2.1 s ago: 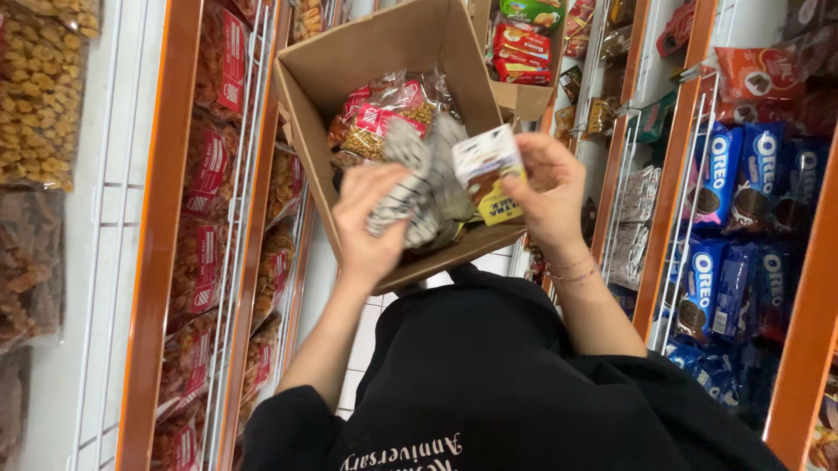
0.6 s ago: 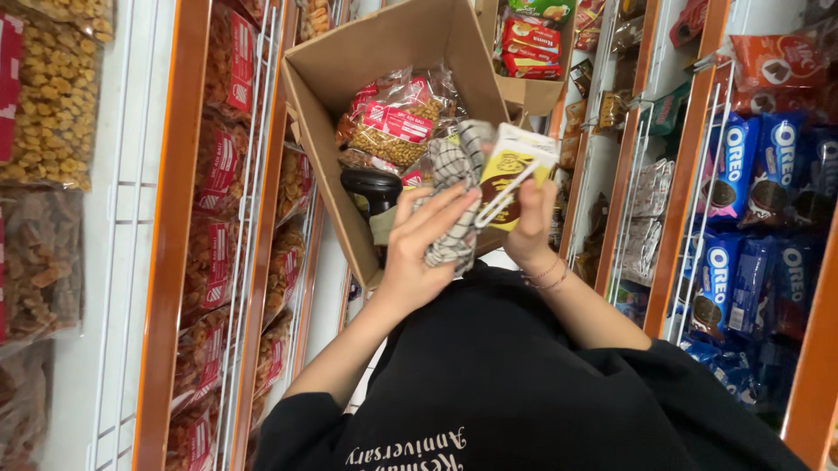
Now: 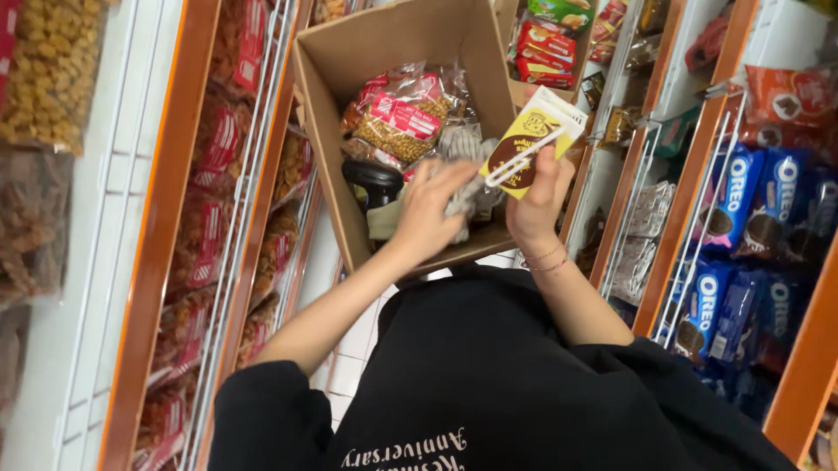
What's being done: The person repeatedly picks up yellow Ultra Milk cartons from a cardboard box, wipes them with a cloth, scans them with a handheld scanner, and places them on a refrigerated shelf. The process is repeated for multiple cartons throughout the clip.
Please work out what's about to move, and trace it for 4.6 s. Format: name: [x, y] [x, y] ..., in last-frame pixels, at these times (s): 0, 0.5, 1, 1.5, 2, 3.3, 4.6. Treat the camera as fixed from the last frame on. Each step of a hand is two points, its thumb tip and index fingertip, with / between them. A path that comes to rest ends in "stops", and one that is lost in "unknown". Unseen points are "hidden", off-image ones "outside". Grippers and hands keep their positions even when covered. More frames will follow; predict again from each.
yellow Ultra Milk carton: [532, 144] [501, 134] [453, 163] [461, 155] [483, 159] [432, 180] outside
black and white checkered cloth: [461, 170] [467, 132] stops
black handheld barcode scanner: [372, 181] [386, 175] [379, 172] [375, 137] [427, 174] [382, 196] [382, 196]
left hand: [461, 206]/[479, 161] [390, 180]/[383, 181] [420, 180]/[386, 189] [389, 139]/[382, 142] [443, 188]/[438, 182] [399, 177]/[421, 192] outside
right hand: [549, 144]/[523, 128] [511, 140]/[505, 105] [454, 166]/[459, 127] [472, 154]/[455, 132] [509, 128]/[466, 125] [432, 201]/[451, 183] outside

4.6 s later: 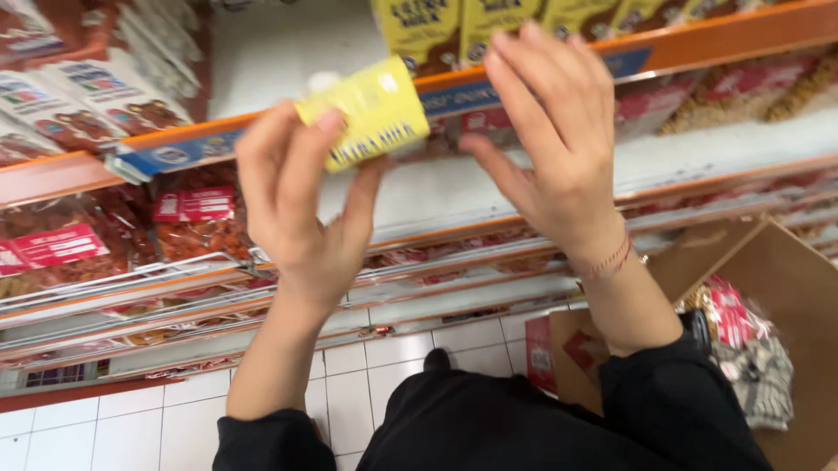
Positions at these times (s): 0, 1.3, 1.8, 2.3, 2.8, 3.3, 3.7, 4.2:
yellow Ultra Milk carton: [364, 115] [376, 4] outside [403, 1] [412, 3] [412, 3] hidden hidden
left hand: [382, 150]/[331, 113] [388, 70]/outside [405, 42]/outside [409, 60]/outside [429, 70]/outside [592, 266]/[603, 235] [712, 350]/[754, 326] [690, 418]/[779, 401]
right hand: [467, 142]/[492, 55] [460, 36]/outside [443, 23]/outside [443, 41]/outside [463, 75]/[475, 0] [630, 254]/[648, 214] [794, 380]/[824, 355] [815, 421]/[833, 403]

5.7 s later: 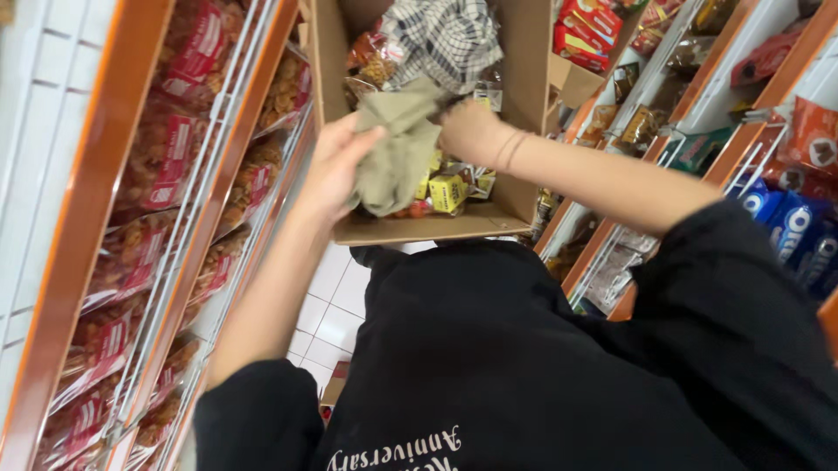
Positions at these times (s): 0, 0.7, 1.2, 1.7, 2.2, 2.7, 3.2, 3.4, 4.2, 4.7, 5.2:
yellow Ultra Milk carton: hidden hidden [381, 161] [446, 148] [400, 131] [408, 155] [429, 171] [431, 171] [438, 187] [505, 181] [553, 138]
olive green cloth: [397, 147] [358, 166] [332, 104] [363, 168] [402, 163] [371, 184] [337, 151] [342, 161] [385, 137] [454, 127] [446, 210]
left hand: [385, 137]/[399, 123] [318, 156]/[342, 130] [331, 147]/[334, 117] [375, 189]/[382, 156] [442, 236]/[445, 174] [391, 221]/[396, 191] [364, 194]/[347, 134] [380, 189]/[373, 143] [427, 169]/[415, 105] [450, 181]/[455, 155] [467, 217]/[467, 203]
right hand: [457, 141]/[453, 133] [463, 146]/[457, 131] [406, 165]/[378, 122] [477, 136]/[431, 125] [451, 157]/[409, 139] [434, 159]/[388, 149] [446, 154]/[416, 136] [443, 163]/[419, 142] [432, 189]/[434, 157] [524, 193]/[492, 152] [564, 147]/[545, 116]

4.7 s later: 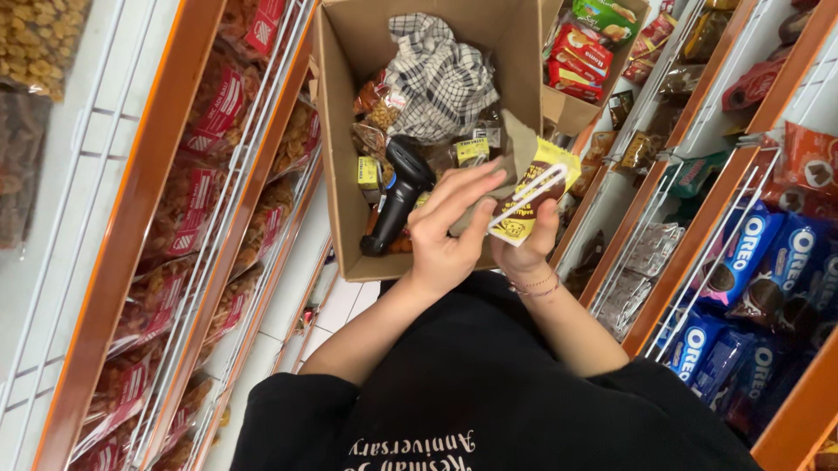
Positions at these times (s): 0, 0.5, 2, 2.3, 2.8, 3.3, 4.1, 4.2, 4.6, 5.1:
yellow Ultra Milk carton: [534, 192] [585, 151] [496, 148] [509, 159] [531, 159] [487, 198] [553, 124] [546, 120] [514, 132] [513, 122]
black and white checkered cloth: [440, 76] [440, 76] [464, 184] [426, 200] [448, 222] [425, 163] [460, 118] [440, 90] [423, 95] [423, 95]
olive green cloth: [511, 150] [477, 225] hidden [463, 197] stops
black handheld barcode scanner: [398, 190] [398, 190] [398, 190] [398, 190] [398, 190] [398, 190] [398, 190] [398, 190] [406, 166] [404, 165]
left hand: [491, 197]/[496, 173] [498, 228]/[497, 214] [478, 244]/[488, 174] [446, 221]/[423, 177] [450, 240]/[447, 198] [457, 206]/[437, 128] [451, 171]/[480, 116] [446, 148]/[475, 93] [427, 181]/[397, 164] [423, 206]/[401, 174]
right hand: [554, 204]/[519, 164] [597, 161]/[574, 130] [513, 160]/[499, 105] [548, 143]/[518, 95] [561, 156]/[546, 119] [493, 170]/[479, 170] [606, 128]/[559, 90] [582, 124]/[550, 90] [522, 136]/[533, 98] [519, 123]/[532, 85]

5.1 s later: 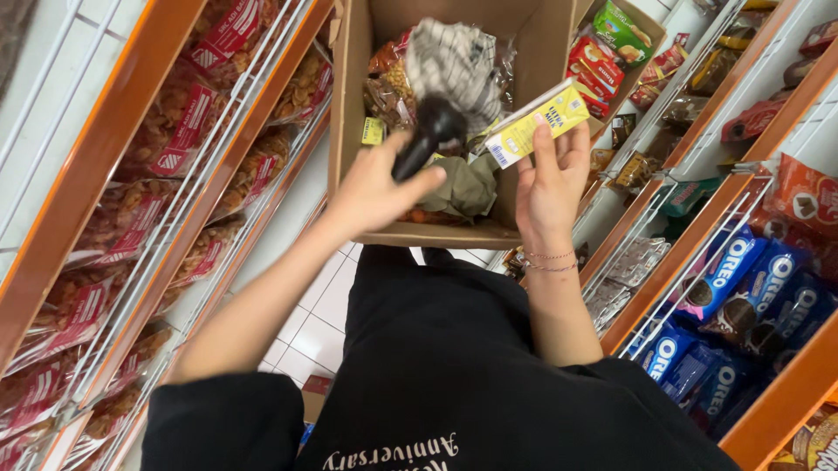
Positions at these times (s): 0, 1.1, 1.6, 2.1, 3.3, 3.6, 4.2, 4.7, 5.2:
yellow Ultra Milk carton: [537, 124] [490, 138] [243, 253] outside hidden hidden hidden hidden hidden
black handheld barcode scanner: [427, 135] [404, 178] stops
left hand: [433, 179]/[417, 145] [415, 200]/[393, 148] [256, 317]/[139, 211] outside unknown
right hand: [543, 125]/[562, 95] [484, 131]/[535, 80] [309, 245]/[285, 133] outside unknown

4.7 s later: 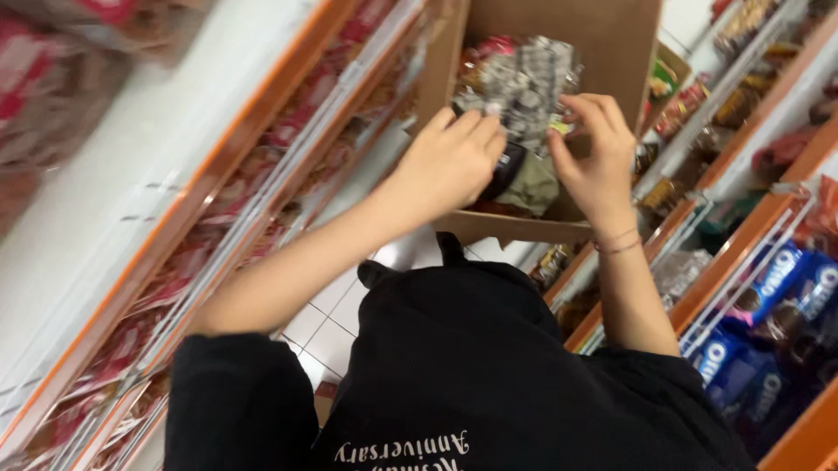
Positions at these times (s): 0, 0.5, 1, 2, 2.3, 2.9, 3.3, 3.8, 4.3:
yellow Ultra Milk carton: hidden [569, 119] [578, 136] [315, 300] outside hidden hidden hidden hidden
left hand: [478, 159]/[486, 138] [551, 168]/[552, 164] [549, 143]/[561, 132] [350, 298]/[252, 184] [119, 447]/outside unknown
right hand: [552, 129]/[562, 98] [602, 133]/[605, 112] [615, 140]/[621, 122] [394, 252]/[371, 156] [182, 360]/[91, 263] unknown

